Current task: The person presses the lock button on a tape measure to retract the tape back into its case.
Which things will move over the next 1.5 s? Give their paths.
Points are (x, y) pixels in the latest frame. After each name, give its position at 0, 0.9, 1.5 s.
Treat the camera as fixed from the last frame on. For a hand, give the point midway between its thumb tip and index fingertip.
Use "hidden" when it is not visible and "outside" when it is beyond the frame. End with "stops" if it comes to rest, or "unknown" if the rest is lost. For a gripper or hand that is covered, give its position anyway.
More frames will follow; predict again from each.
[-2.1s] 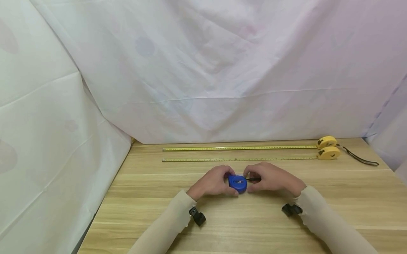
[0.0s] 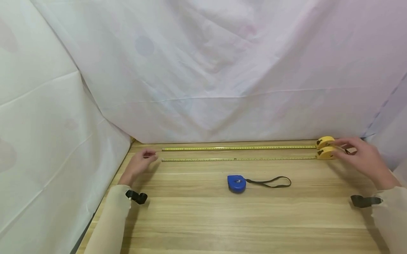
left hand: (155, 155) (159, 159) (164, 161)
right hand: (334, 148) (324, 153) (321, 153)

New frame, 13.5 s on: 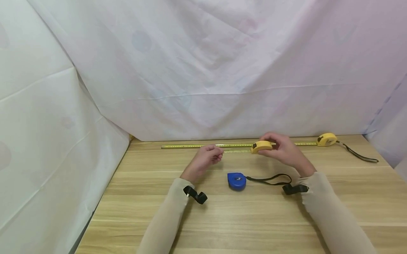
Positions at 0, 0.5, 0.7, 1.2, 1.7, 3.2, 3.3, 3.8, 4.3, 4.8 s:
small yellow tape measure with a round black and red label: (262, 147) (256, 148) (254, 148) (250, 151) (249, 152) (245, 153) (245, 153) (245, 157) (240, 159) (228, 169)
left hand: (224, 153) (232, 154) (235, 154) (240, 157) (241, 156) (244, 157) (244, 157) (243, 161) (239, 163) (226, 174)
right hand: (260, 149) (255, 150) (253, 151) (249, 154) (248, 154) (247, 154) (248, 155) (246, 161) (242, 163) (231, 173)

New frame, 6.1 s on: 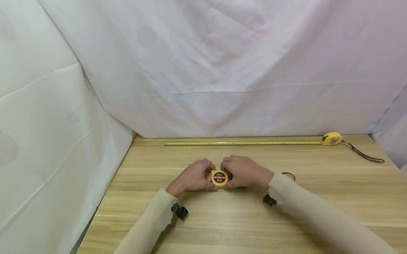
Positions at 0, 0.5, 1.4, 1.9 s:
right hand: (225, 183) (224, 182) (223, 179) (234, 166)

